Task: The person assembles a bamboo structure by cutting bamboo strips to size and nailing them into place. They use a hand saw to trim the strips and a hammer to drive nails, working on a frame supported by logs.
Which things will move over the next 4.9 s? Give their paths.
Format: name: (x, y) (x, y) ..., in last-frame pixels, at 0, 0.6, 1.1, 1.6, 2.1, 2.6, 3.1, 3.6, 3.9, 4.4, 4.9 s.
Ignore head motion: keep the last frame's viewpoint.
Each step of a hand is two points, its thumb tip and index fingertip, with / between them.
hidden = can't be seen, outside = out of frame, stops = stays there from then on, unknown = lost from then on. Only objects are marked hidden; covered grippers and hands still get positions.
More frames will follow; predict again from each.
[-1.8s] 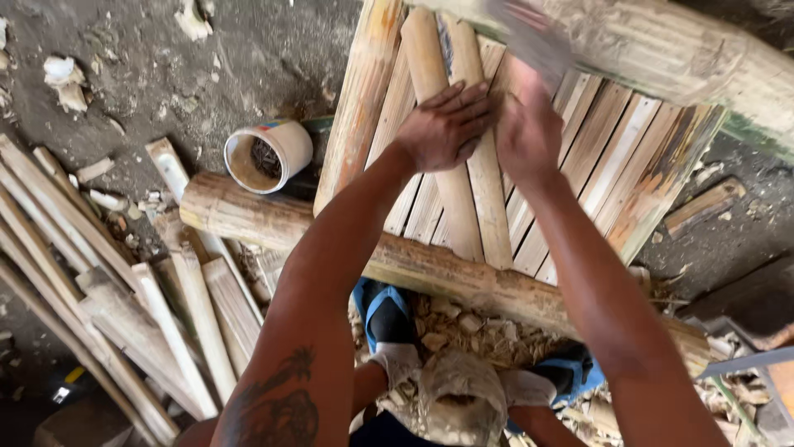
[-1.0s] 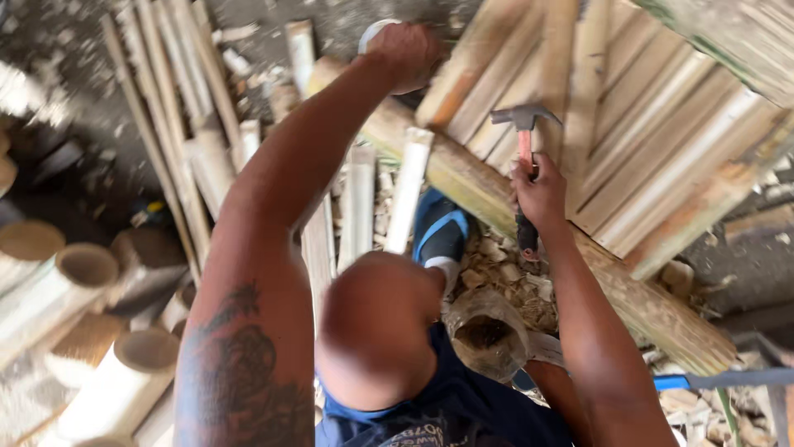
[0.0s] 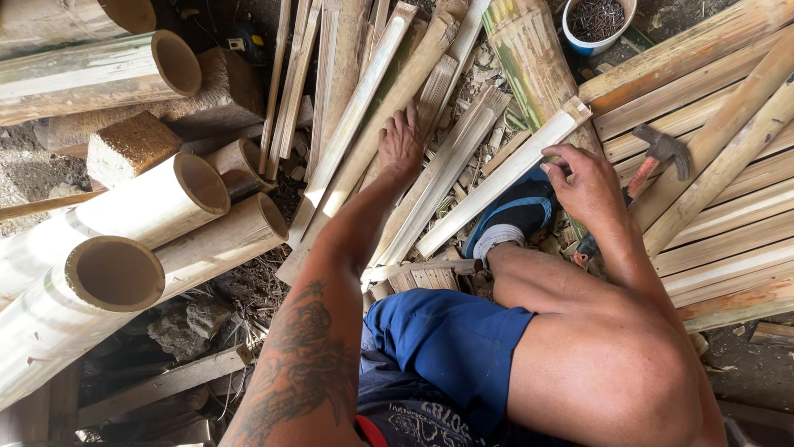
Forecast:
bamboo strip with green patch: hidden (638, 117) outside (761, 245) (758, 440) outside outside (764, 434) (748, 282) (781, 233) (752, 235)
machete with blue handle: outside outside outside outside outside outside outside outside outside (786, 295) (776, 287)
left hand: (414, 131)/(409, 100) (608, 115)/(632, 107) outside outside/(792, 205) (729, 433)/(755, 423) outside/(748, 435) (742, 440)/(750, 432) (743, 419)/(773, 419) (774, 278)/(782, 256) (760, 219)/outside (718, 232)/(741, 258)
right hand: (546, 167)/(545, 150) (766, 191)/outside (710, 308)/(728, 308) (669, 341)/(676, 342) (657, 432)/outside outside outside outside (709, 401)/(713, 404) (684, 318)/(700, 324) (675, 314)/(692, 320)

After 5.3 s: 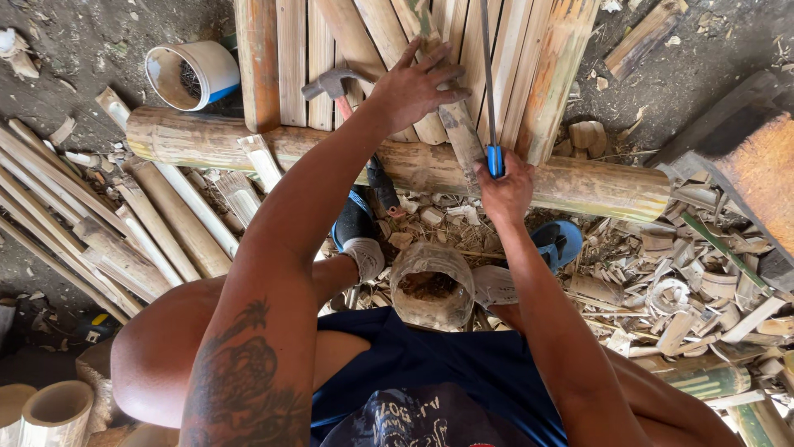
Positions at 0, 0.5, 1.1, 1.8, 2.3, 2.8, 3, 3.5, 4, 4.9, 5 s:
bamboo strip with green patch: (442, 81) (445, 79) (442, 78) (440, 82) (439, 73) (533, 107) (681, 158) (709, 173) (695, 176) (790, 181) (785, 189)
machete with blue handle: (489, 84) (492, 86) (551, 189) (555, 178) (562, 171) (724, 158) (776, 174) outside (752, 142) (786, 164) (772, 184)
left hand: (427, 107)/(464, 93) (430, 107)/(468, 89) (432, 115)/(463, 92) (431, 116)/(463, 91) (431, 112)/(463, 90) (546, 139)/(588, 100) (657, 177)/(683, 133) (677, 194)/(677, 172) (649, 200)/(668, 168) (686, 207)/(711, 179) (680, 212)/(700, 182)
right hand: (478, 166)/(492, 154) (479, 167)/(491, 156) (587, 208)/(584, 205) (586, 190)/(589, 188) (614, 186)/(596, 178) (720, 235)/(744, 239) (739, 240)/(773, 235) outside (742, 207)/(751, 207) (779, 212)/outside (756, 217)/outside

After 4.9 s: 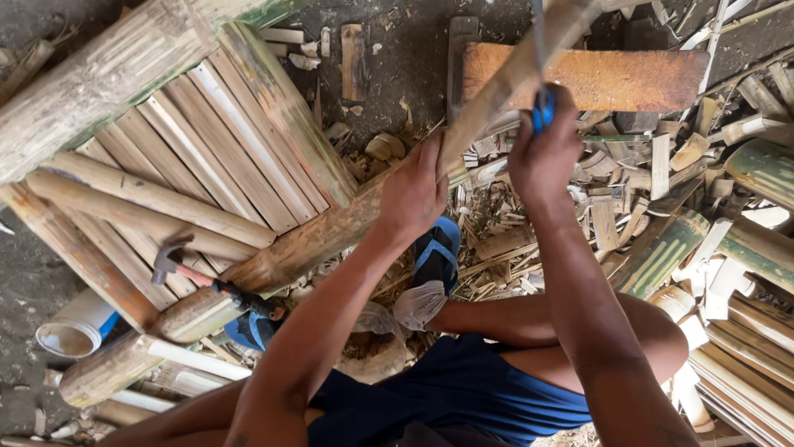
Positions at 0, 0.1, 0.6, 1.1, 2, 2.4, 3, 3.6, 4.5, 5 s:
claw hammer with red and black handle: (213, 283) (213, 283) (213, 283) (213, 283) (213, 283) (213, 283) (213, 283) (213, 283) (184, 291) (213, 284)
bamboo strip with green patch: (484, 106) (486, 112) (437, 159) (183, 183) (220, 163) (225, 163) (226, 163) (228, 161) (209, 152) (209, 152)
machete with blue handle: (540, 60) (545, 78) (506, 62) (483, 122) stops
left hand: (442, 169)/(438, 140) (441, 175)/(432, 147) (432, 183)/(420, 147) (206, 213)/(225, 185) (222, 190)/(217, 159) (223, 188)/(218, 159) (221, 186)/(219, 158) (214, 185)/(220, 159) (79, 312)/(75, 311) (47, 329)/(43, 322)
right hand: (519, 119)/(537, 101) (510, 132)/(535, 106) (496, 139)/(514, 126) (385, 188)/(392, 167) (291, 226)/(292, 205) (296, 220)/(299, 203) (293, 220)/(295, 205) (295, 218)/(297, 204) (192, 285)/(188, 267) (206, 274)/(211, 260)

